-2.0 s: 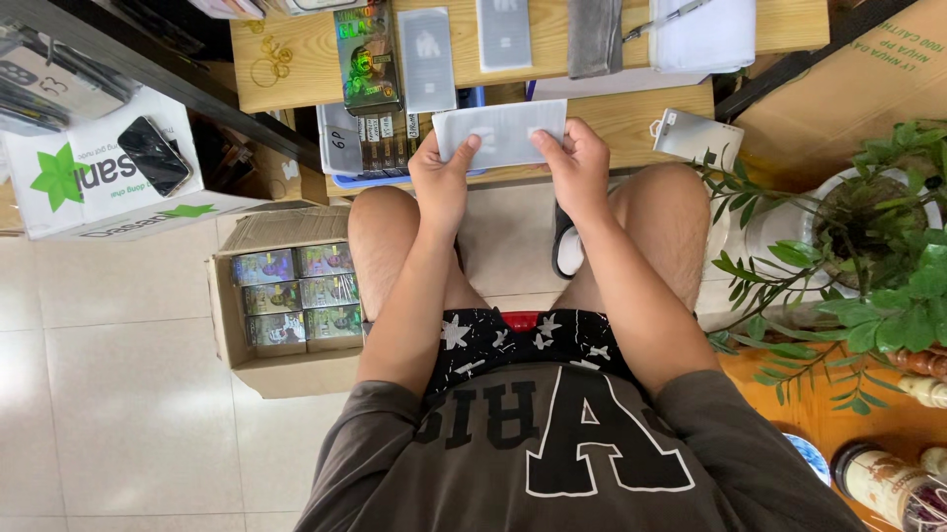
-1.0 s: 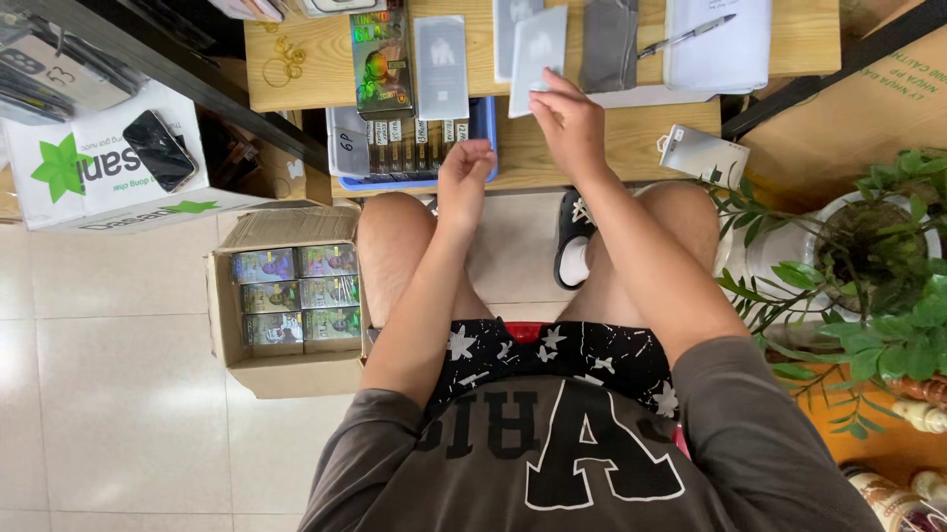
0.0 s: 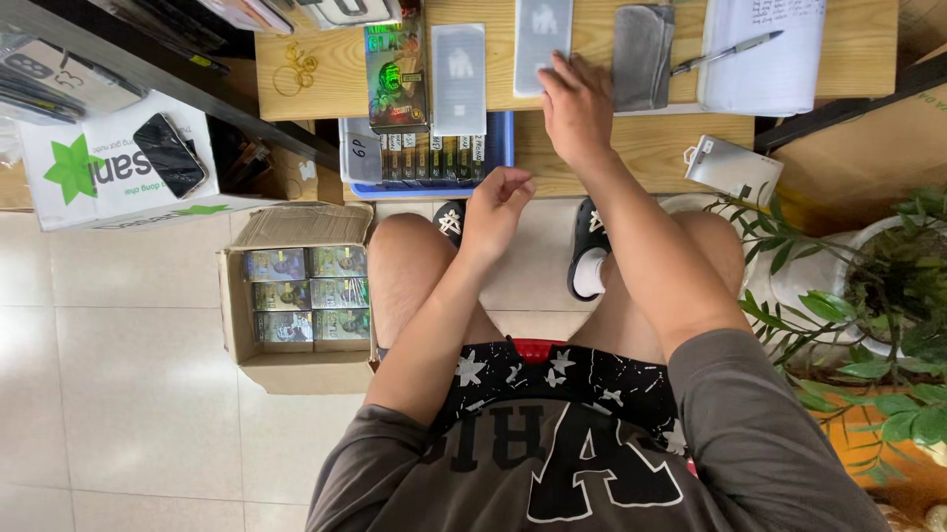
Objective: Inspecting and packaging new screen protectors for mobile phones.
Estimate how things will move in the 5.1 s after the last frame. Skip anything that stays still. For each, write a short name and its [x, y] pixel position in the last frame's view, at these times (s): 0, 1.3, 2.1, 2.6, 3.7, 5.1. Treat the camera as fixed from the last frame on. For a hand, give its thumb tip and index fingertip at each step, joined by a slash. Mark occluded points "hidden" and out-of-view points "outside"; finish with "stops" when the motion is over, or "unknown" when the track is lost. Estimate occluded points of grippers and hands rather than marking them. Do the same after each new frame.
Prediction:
translucent white sleeve: [459, 80] [556, 143] [530, 236] [519, 230] [593, 329] [563, 316]
black screen protector with gorilla print: hidden hidden [531, 166] [507, 150] [692, 200] [560, 237]
left hand: [529, 184]/[530, 180] [498, 154]/[519, 128] [502, 208]/[568, 205] [484, 197]/[551, 201] [592, 295]/[634, 293] [532, 218]/[590, 211]
right hand: [545, 92]/[539, 73] [558, 171]/[550, 165] [526, 256]/[533, 263] [522, 265]/[525, 266] [776, 179]/[737, 130] [631, 220]/[627, 165]

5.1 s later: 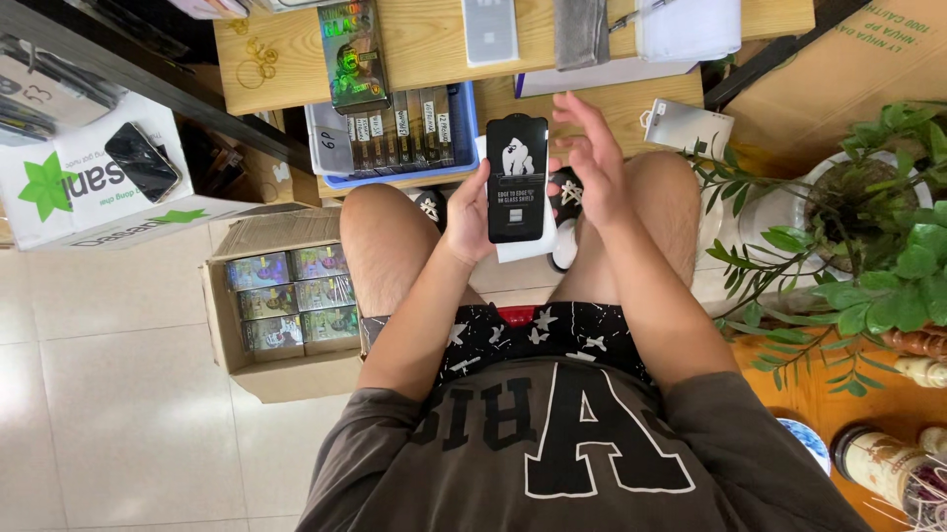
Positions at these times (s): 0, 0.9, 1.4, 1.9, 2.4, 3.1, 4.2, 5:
translucent white sleeve: [525, 247] [481, 235] [405, 133] [487, 154] [409, 128] [497, 259] hidden [461, 147]
black screen protector with gorilla print: [516, 177] [476, 162] [451, 157] [513, 192] [455, 160] [512, 197] [514, 196] [503, 186]
left hand: [487, 161]/[542, 151] [443, 146]/[496, 128] [415, 141]/[466, 120] [491, 167]/[538, 164] [411, 131]/[446, 99] [489, 157]/[534, 179] [495, 157]/[528, 145] [465, 148]/[519, 157]
right hand: [575, 144]/[566, 97] [490, 221]/[471, 173] [470, 255]/[450, 213] [540, 177]/[523, 127] [464, 275]/[439, 231] [527, 189]/[508, 132] [514, 200]/[499, 138] [532, 191]/[534, 119]

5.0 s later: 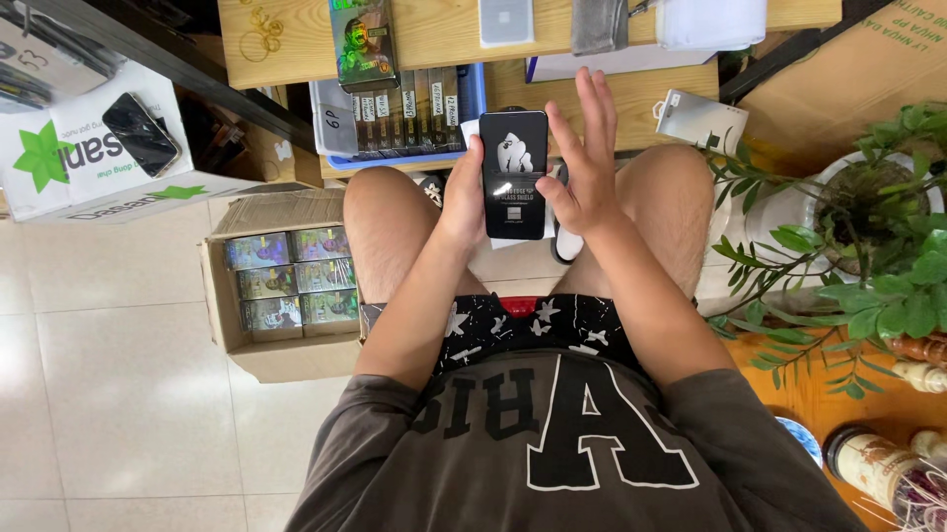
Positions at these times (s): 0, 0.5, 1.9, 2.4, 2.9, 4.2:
translucent white sleeve: [472, 133] [499, 136] [480, 215] [490, 243] [480, 206] [481, 189]
black screen protector with gorilla print: [513, 174] [507, 178] [487, 156] [464, 171] [497, 185] [588, 171]
left hand: [476, 134]/[531, 145] [480, 132]/[516, 128] [431, 131]/[453, 85] [405, 133]/[476, 115] [476, 152]/[477, 112] [474, 155]/[487, 119]
right hand: [545, 182]/[551, 106] [535, 204]/[533, 131] [514, 299]/[488, 238] [540, 276]/[523, 222] [522, 290]/[490, 242] [634, 121]/[568, 92]

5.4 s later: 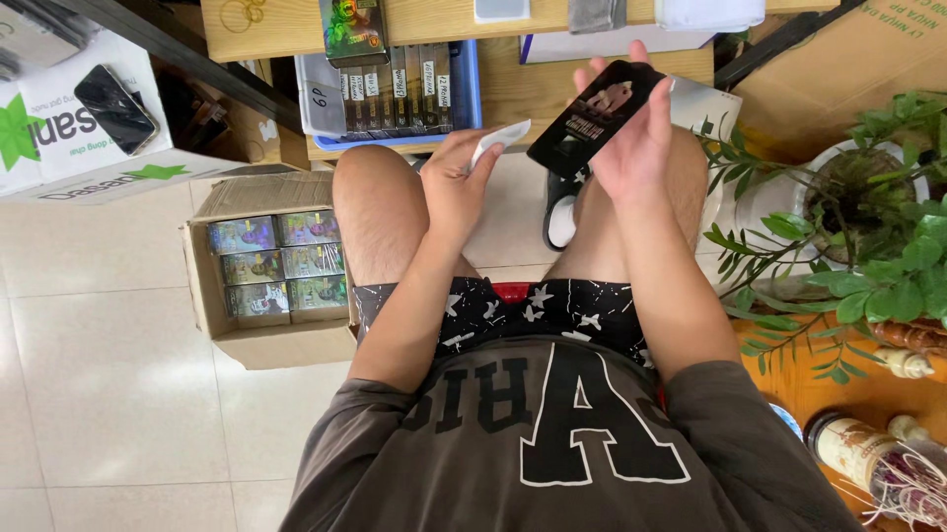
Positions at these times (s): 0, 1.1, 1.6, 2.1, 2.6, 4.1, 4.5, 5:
translucent white sleeve: [500, 140] [520, 154] [515, 190] [516, 168] [521, 132] [499, 136] [525, 130] [522, 135]
black screen protector with gorilla print: [596, 117] [525, 138] [518, 138] hidden hidden hidden hidden hidden
left hand: [496, 145]/[500, 139] [521, 156]/[520, 155] [528, 161]/[526, 162] [494, 141]/[488, 132] [504, 143]/[476, 127] [461, 126]/[442, 88] [507, 145]/[482, 115] [511, 145]/[477, 119]
right hand: [665, 84]/[633, 49] [534, 151]/[533, 113] [525, 164]/[525, 129] [513, 168]/[521, 141] [532, 133]/[559, 133] [543, 140]/[540, 116] [545, 127]/[558, 130] [512, 141]/[564, 144]

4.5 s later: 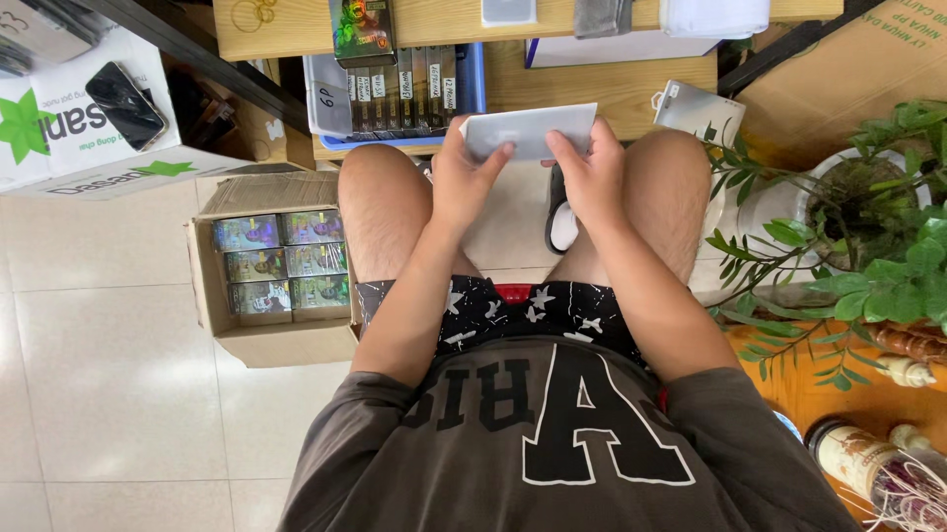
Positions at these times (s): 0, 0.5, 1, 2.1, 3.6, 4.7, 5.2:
translucent white sleeve: [530, 133] [526, 137] [513, 133] outside hidden hidden hidden
left hand: [512, 147]/[487, 118] [516, 147]/[482, 121] [478, 139]/[472, 121] [483, 3]/outside outside [489, 32]/[497, 23] [478, 8]/[475, 7]
right hand: [549, 130]/[562, 133] [517, 143]/[568, 147] [554, 133]/[557, 136] [522, 35]/outside [512, 7]/outside outside outside

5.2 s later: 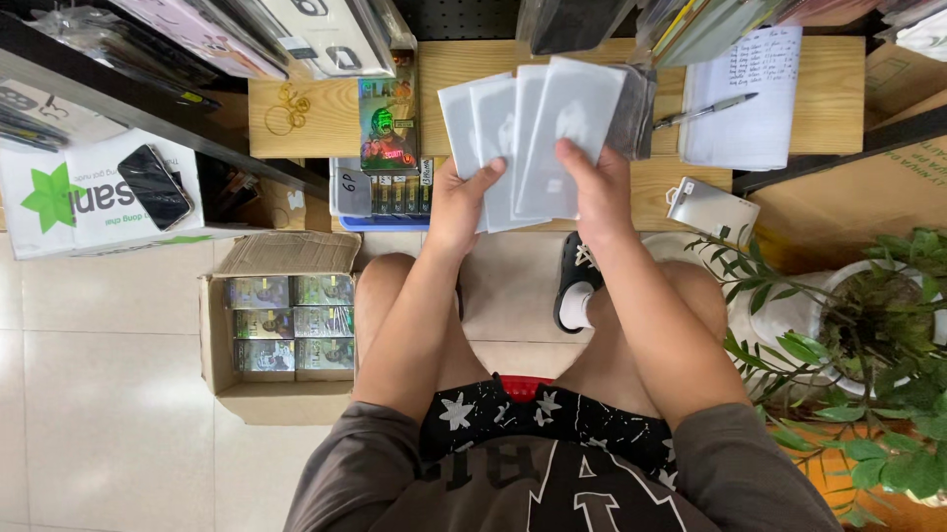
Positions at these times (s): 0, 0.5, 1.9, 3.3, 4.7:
stack of sleeved screen protectors: [530, 143] [533, 140] [551, 123] [651, 102] hidden
holographic green and black box: [389, 118] [389, 118] [387, 103] [531, 193] [532, 166]
left hand: [505, 157]/[502, 153] [489, 152]/[500, 147] [423, 127]/[358, 96] [511, 200]/[532, 147] [517, 170]/[480, 120]
right hand: [558, 137]/[558, 147] [558, 137]/[556, 139] [543, 135]/[552, 110] [654, 114]/[665, 81] [570, 148]/[584, 125]

